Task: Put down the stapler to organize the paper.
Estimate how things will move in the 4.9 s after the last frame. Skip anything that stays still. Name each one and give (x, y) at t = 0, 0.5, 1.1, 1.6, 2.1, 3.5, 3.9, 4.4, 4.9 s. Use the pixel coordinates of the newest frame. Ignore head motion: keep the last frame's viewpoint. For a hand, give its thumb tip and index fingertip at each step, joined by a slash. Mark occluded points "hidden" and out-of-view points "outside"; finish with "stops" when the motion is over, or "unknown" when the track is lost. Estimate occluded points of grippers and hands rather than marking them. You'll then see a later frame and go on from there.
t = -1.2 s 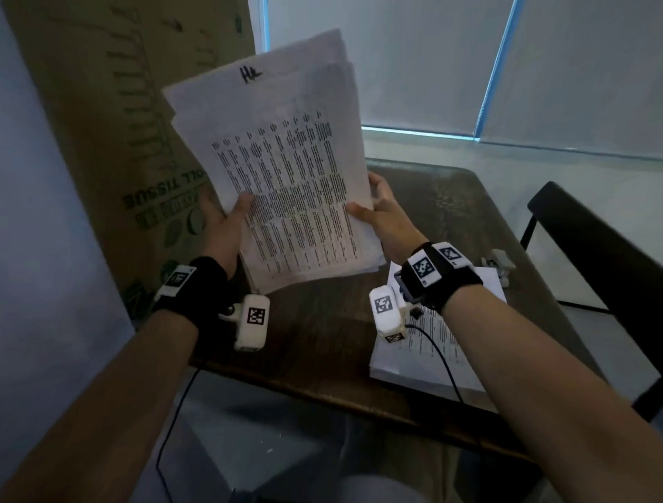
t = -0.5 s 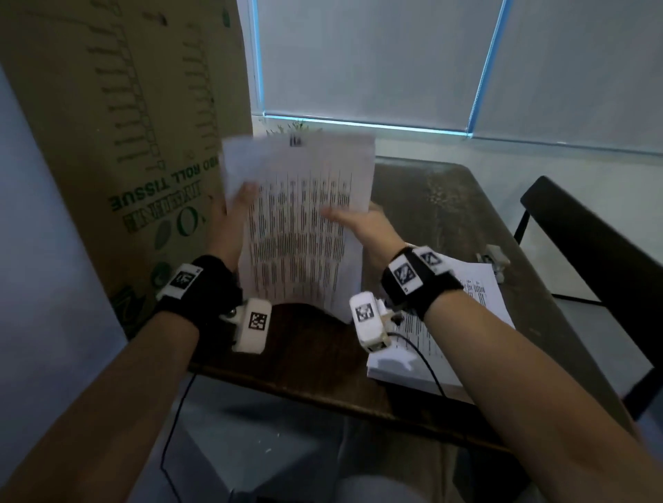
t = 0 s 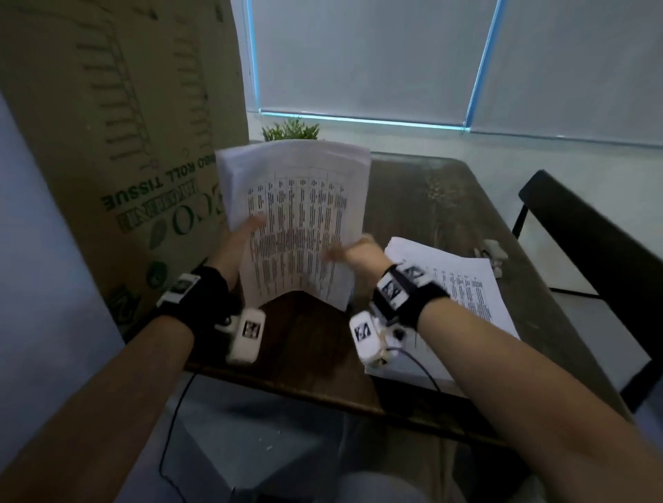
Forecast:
sheaf of printed papers: (295, 223) (311, 221) (444, 282) (444, 305) (446, 311) (487, 233) (461, 264) (456, 262) (416, 268)
thick stack of printed papers: (445, 306) (445, 306) (445, 306) (445, 306) (445, 306) (600, 150) (513, 160) (492, 158) (433, 217)
left hand: (270, 213)/(275, 213) (292, 243)/(283, 238) (403, 279)/(399, 279) (411, 302)/(398, 296) (403, 318)/(370, 294) (440, 226)/(428, 202) (417, 260)/(421, 242) (427, 286)/(422, 270) (401, 289)/(369, 298)
right hand: (311, 254)/(324, 247) (330, 263)/(339, 263) (498, 295)/(503, 307) (492, 325)/(490, 331) (482, 347)/(500, 349) (530, 250)/(526, 232) (489, 283)/(494, 262) (475, 313)/(473, 287) (445, 299)/(445, 313)

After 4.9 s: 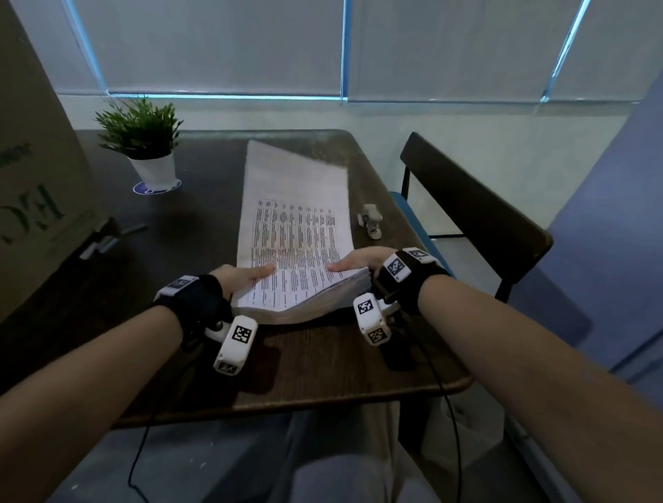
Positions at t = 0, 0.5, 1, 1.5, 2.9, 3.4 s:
sheaf of printed papers: (295, 247) (307, 261) (316, 251) (283, 241) (297, 244) (298, 242)
thick stack of printed papers: (297, 192) (317, 322) (241, 320) (291, 313) stops
small white stapler: (371, 220) (371, 220) (366, 219) (363, 219) (330, 266) hidden
left hand: (282, 271)/(257, 288) (272, 268)/(234, 234) (296, 216)/(293, 207) (249, 244)/(242, 252) (288, 283)/(290, 257) (293, 263)/(274, 251)
right hand: (326, 272)/(331, 285) (352, 261)/(356, 250) (334, 186)/(318, 171) (363, 217)/(366, 220) (313, 260)/(326, 266) (320, 253)/(321, 258)

